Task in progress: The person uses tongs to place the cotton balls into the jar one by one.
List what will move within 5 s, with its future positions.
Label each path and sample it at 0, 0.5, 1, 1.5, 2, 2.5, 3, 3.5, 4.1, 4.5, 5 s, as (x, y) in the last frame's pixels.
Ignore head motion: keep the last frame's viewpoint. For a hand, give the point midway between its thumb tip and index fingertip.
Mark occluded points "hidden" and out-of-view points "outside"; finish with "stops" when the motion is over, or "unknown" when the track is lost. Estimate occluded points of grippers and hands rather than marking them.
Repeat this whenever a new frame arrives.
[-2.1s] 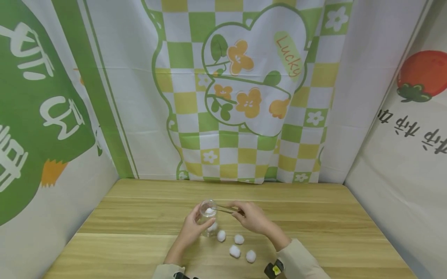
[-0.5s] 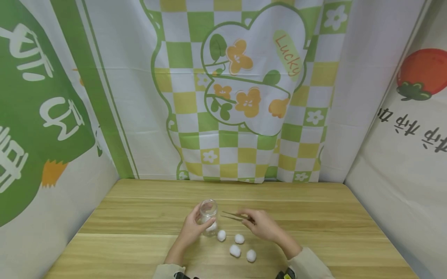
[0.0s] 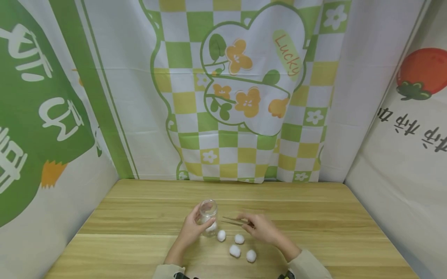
metal tongs: (237, 222) (236, 227) (235, 233) (236, 232) (234, 233) (233, 233) (235, 232) (237, 227) (239, 220) (240, 215) (238, 210)
white cotton ball: (221, 236) (221, 236) (221, 236) (222, 235) (220, 237) (219, 237) (221, 237) (222, 230) (223, 222) (224, 216) (223, 210)
right hand: (233, 221) (233, 226) (232, 232) (233, 231) (232, 232) (230, 231) (232, 231) (235, 225) (237, 219) (237, 213) (237, 209)

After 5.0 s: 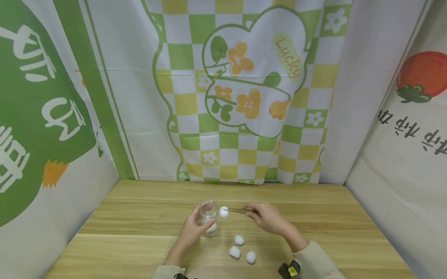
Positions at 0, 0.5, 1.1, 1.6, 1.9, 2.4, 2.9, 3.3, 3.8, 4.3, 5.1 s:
metal tongs: (239, 211) (235, 205) (230, 204) (228, 206) (227, 207) (229, 206) (233, 208) (239, 213) (242, 220) (245, 225) (249, 233)
white cotton ball: (223, 211) (219, 206) (214, 204) (212, 207) (212, 212) (214, 223) hidden hidden hidden hidden hidden
right hand: (237, 210) (234, 206) (228, 204) (224, 207) (225, 207) (226, 207) (232, 208) (235, 212) (238, 218) (241, 225) (246, 233)

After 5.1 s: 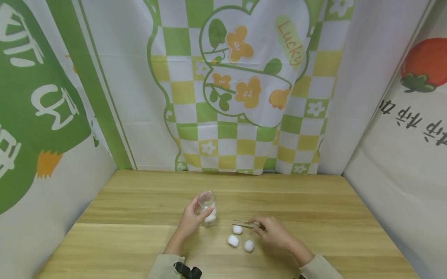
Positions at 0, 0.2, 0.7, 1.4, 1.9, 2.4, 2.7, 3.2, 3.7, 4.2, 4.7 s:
metal tongs: (247, 224) (249, 225) (252, 228) (252, 231) (252, 231) (251, 229) (251, 229) (251, 225) (252, 216) (251, 212) (246, 206)
white cotton ball: (237, 229) (237, 229) (237, 229) (237, 230) (237, 229) (236, 229) (237, 229) (236, 223) (236, 214) (235, 209) (230, 202)
right hand: (244, 224) (246, 224) (249, 228) (249, 231) (249, 231) (248, 229) (248, 229) (248, 223) (248, 215) (248, 212) (244, 206)

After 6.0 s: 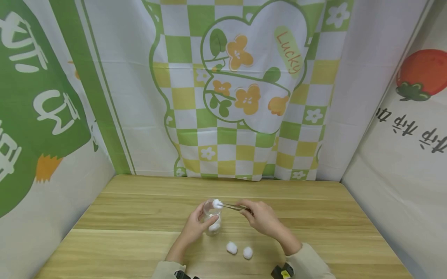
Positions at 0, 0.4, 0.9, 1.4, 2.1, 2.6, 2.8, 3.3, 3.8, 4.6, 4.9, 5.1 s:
metal tongs: (235, 207) (232, 207) (231, 207) (230, 207) (233, 209) (236, 211) (237, 212) (240, 217) (242, 224) (245, 231) (246, 233) (247, 236)
white cotton ball: (217, 204) (216, 204) (215, 206) (216, 221) hidden hidden hidden hidden hidden hidden hidden hidden
right hand: (231, 207) (229, 207) (228, 208) (228, 208) (231, 209) (232, 211) (233, 212) (235, 216) (238, 223) (240, 230) (243, 232) (243, 235)

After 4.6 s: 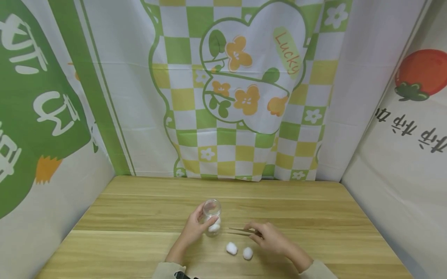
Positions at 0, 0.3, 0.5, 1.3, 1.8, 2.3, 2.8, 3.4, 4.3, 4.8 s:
metal tongs: (244, 232) (246, 233) (247, 237) (247, 244) (245, 247) (245, 243) (245, 241) (245, 233) (246, 221) (245, 216)
white cotton ball: (231, 248) (231, 248) (231, 248) (231, 248) (231, 250) (231, 247) (231, 246) (230, 237) (230, 222) (229, 216)
right hand: (240, 230) (242, 232) (243, 235) (244, 242) (241, 244) (242, 241) (243, 238) (242, 232) (243, 220) (242, 215)

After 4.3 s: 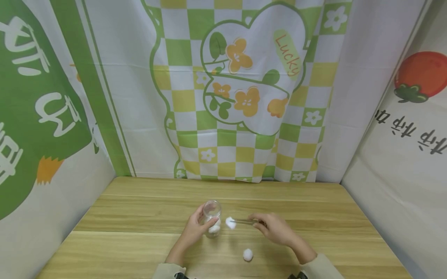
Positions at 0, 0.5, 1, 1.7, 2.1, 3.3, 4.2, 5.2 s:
metal tongs: (246, 222) (245, 217) (242, 211) (236, 206) (233, 205) (231, 209) (236, 209) (244, 213)
white cotton ball: (230, 223) (229, 217) (225, 211) (219, 205) (216, 204) (215, 220) hidden hidden
right hand: (243, 221) (242, 216) (239, 211) (233, 205) (230, 205) (228, 209) (233, 209) (241, 212)

